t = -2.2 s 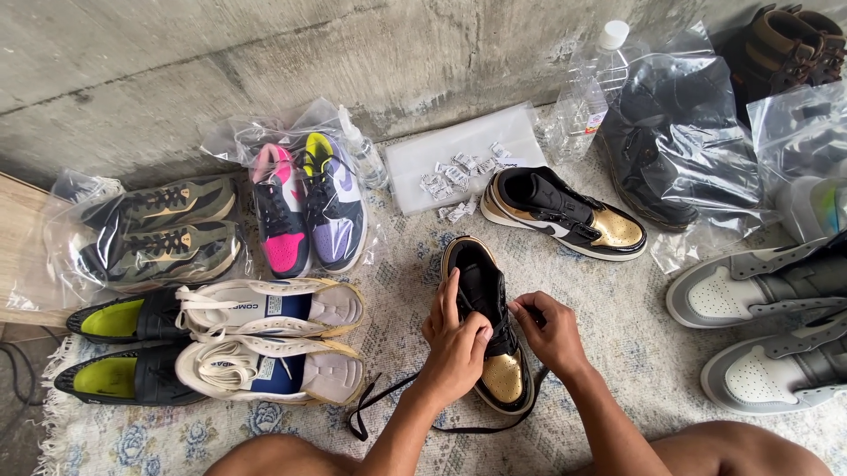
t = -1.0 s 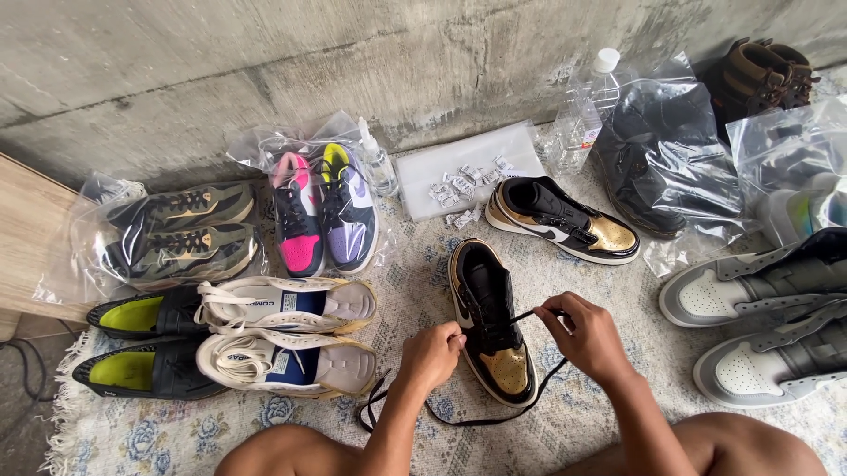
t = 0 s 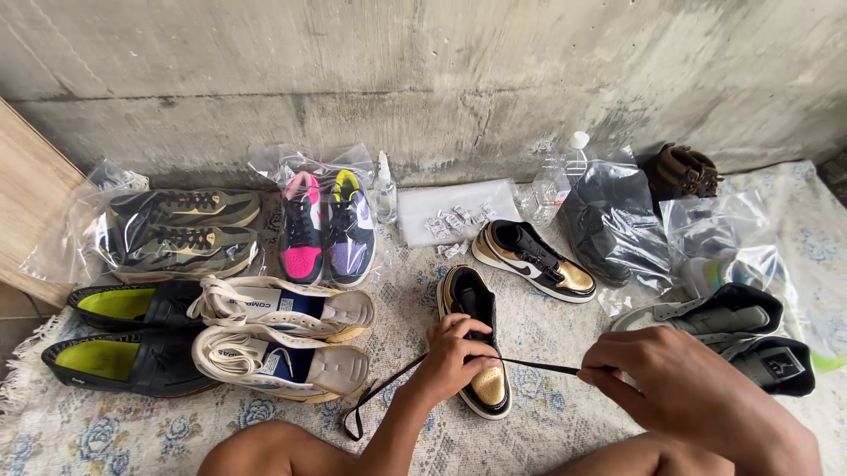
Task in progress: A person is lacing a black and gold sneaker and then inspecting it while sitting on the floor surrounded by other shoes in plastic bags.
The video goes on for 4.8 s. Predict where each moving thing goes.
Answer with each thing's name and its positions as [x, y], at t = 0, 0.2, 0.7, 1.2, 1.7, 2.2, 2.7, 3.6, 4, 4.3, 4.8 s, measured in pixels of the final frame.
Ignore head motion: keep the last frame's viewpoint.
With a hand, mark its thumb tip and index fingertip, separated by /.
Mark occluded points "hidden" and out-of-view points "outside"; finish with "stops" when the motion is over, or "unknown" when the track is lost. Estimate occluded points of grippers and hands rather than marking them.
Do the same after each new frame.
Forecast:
black shoelace: [510, 361] [524, 374] [477, 378] [472, 371] [510, 399] [471, 355] [481, 351] [517, 363] [514, 357] [512, 353] [501, 345]
left hand: [496, 365]/[494, 361] [512, 387]/[510, 381] [408, 396]/[399, 410] [401, 407]/[405, 366] [514, 428]/[505, 432] [491, 377]/[491, 388] [525, 398]/[520, 411] [493, 343]/[493, 327] [500, 341]/[498, 329] [502, 341]/[499, 328] [497, 341]/[498, 338]
right hand: [592, 377]/[589, 382] [578, 379]/[583, 385] [554, 370]/[545, 378] [552, 375]/[550, 378] [549, 410]/[550, 412] [507, 384]/[516, 336] [518, 399]/[514, 374] [523, 339]/[523, 331] [516, 341]/[517, 331] [512, 339]/[512, 330] [498, 337]/[502, 331]

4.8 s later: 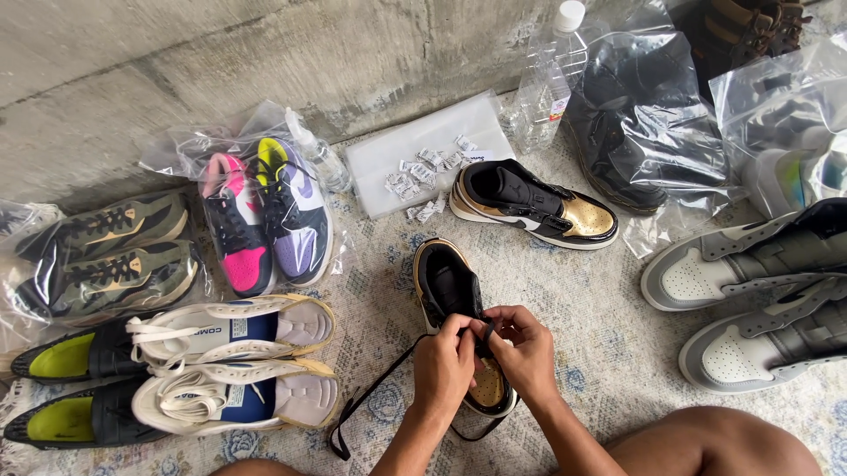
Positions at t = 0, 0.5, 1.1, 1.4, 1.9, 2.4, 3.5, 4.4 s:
black shoelace: [482, 336] [465, 336] [460, 342] [457, 341] [456, 343] [464, 341] [412, 363] [394, 377]
left hand: [475, 333]/[477, 329] [447, 341]/[442, 338] [429, 336]/[426, 336] [427, 334]/[424, 332] [426, 332]/[423, 332] [415, 344]/[420, 347] [282, 425]/[286, 430] outside
right hand: [478, 326]/[484, 316] [480, 323]/[487, 322] [500, 410]/[509, 411] outside/[518, 472] [505, 448]/[530, 453] [555, 374]/[570, 368] [520, 334]/[520, 321] [503, 330]/[501, 323]

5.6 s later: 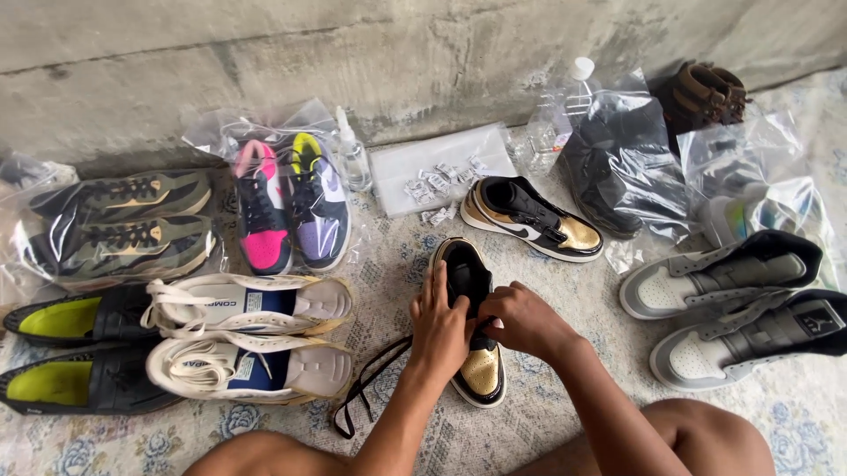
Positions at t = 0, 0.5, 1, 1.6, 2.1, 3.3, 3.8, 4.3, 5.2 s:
black shoelace: [476, 333] [508, 316] [480, 335] [469, 342] [513, 337] [513, 337] [513, 337] [513, 337] [592, 364]
left hand: [468, 322]/[466, 309] [457, 322]/[455, 323] [405, 340]/[395, 348] [369, 351]/[360, 362] [475, 322]/[464, 312] [474, 326]/[468, 331] [478, 316]/[466, 326] [470, 325]/[456, 331] [462, 364]/[455, 371]
right hand: [484, 328]/[485, 327] [494, 324]/[481, 322] [491, 323]/[483, 319] [492, 324]/[479, 314] [485, 347]/[510, 313] [461, 374]/[497, 314] [460, 372]/[496, 315] [460, 371]/[497, 314] [494, 356]/[492, 341]

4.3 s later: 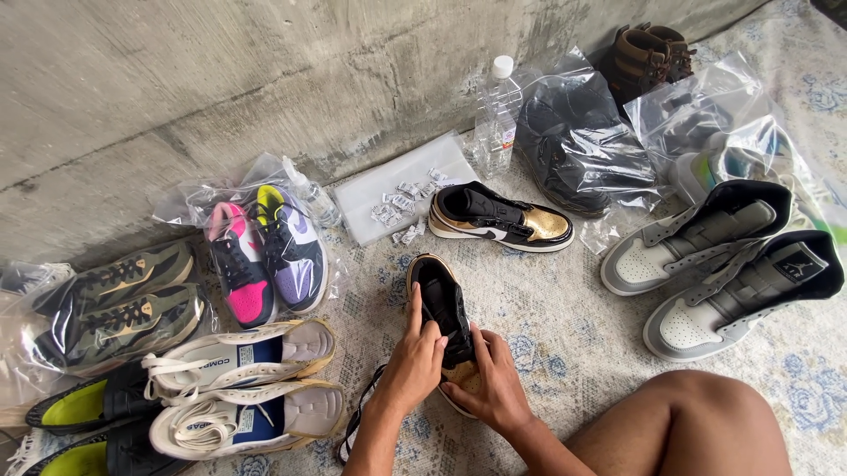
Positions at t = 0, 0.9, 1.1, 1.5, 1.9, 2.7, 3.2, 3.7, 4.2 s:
black and gold sneaker: [449, 336] [431, 352] stops
black shoelace: [363, 403] [437, 398] [408, 433] [417, 412] [408, 450] hidden hidden hidden [207, 293]
left hand: [444, 339]/[431, 348] [439, 381]/[435, 389] [479, 425]/[474, 435] [439, 340]/[425, 341] [436, 345]/[435, 361] [384, 292]/[406, 291] [297, 258]/[335, 199] [328, 156]/[307, 97] [333, 97]/[325, 68]
right hand: [446, 386]/[472, 323] [472, 366]/[470, 350] [474, 366]/[460, 372] [484, 358]/[483, 370] [504, 349]/[495, 363] [421, 285]/[404, 318] [433, 227]/[385, 212] [402, 176]/[408, 125] [377, 143]/[394, 132]

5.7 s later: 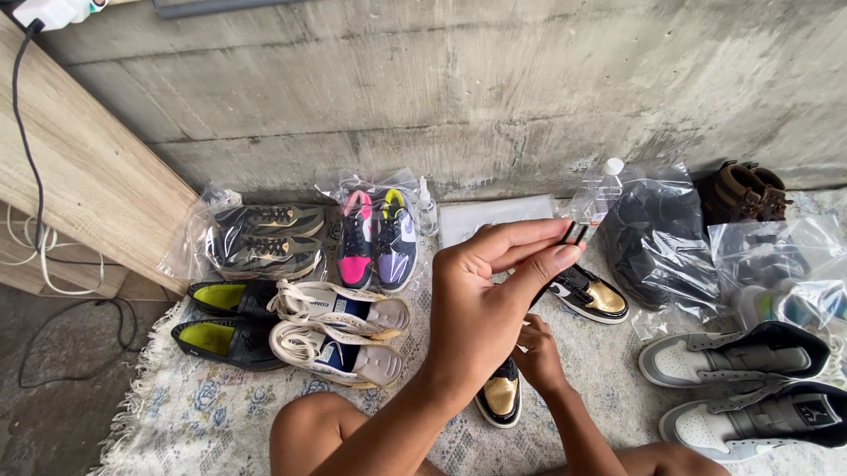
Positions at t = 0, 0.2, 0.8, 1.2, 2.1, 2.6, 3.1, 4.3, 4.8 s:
black and gold sneaker: [500, 370] [500, 370] [500, 370] [500, 370] [500, 370] [500, 370] [500, 370] [495, 347] [492, 341]
black shoelace: [545, 280] [551, 272] [608, 311] [597, 314] [523, 337] [500, 357] [499, 364] [492, 372] [493, 360]
left hand: [567, 262]/[563, 225] [560, 272]/[561, 236] [579, 316]/[583, 286] [563, 321]/[567, 295] [541, 278]/[542, 259] [501, 290]/[498, 278] [496, 302]/[496, 294] [476, 353]/[482, 341] [508, 367]/[481, 319]
right hand: [503, 349]/[497, 337] [510, 350]/[512, 307] [524, 374]/[518, 361] [532, 406]/[528, 403] [501, 380]/[496, 406] [506, 421]/[490, 426] [495, 434]/[493, 437] [510, 366]/[521, 345] [494, 377]/[523, 346]

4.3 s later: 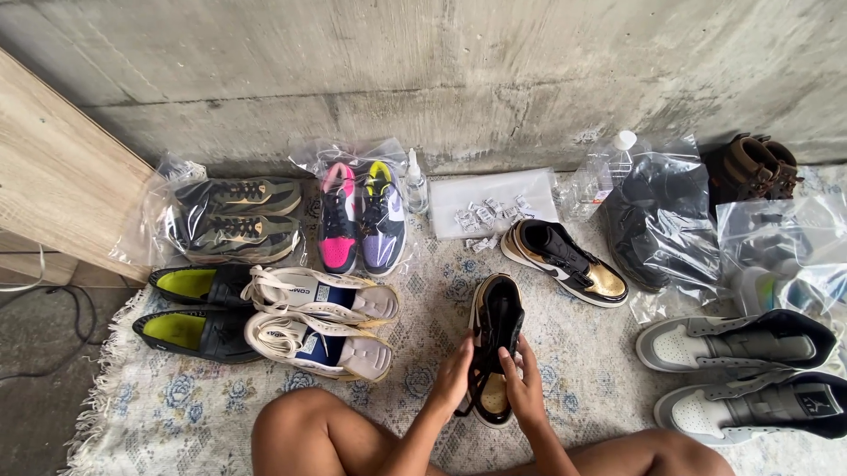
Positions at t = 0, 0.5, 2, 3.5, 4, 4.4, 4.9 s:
black and gold sneaker: [495, 349] [510, 375] hidden hidden hidden hidden [490, 421]
left hand: [470, 345]/[476, 329] [507, 366]/[477, 310] [488, 393]/[443, 312] [462, 381]/[466, 331] [484, 412]/[483, 341] [481, 414]/[479, 341] [466, 376]/[436, 319]
right hand: [505, 355]/[516, 332] [490, 370]/[520, 336] [498, 371]/[493, 320] [473, 449]/[470, 355] [493, 393]/[505, 317] [485, 391]/[502, 318] [476, 413]/[480, 369]

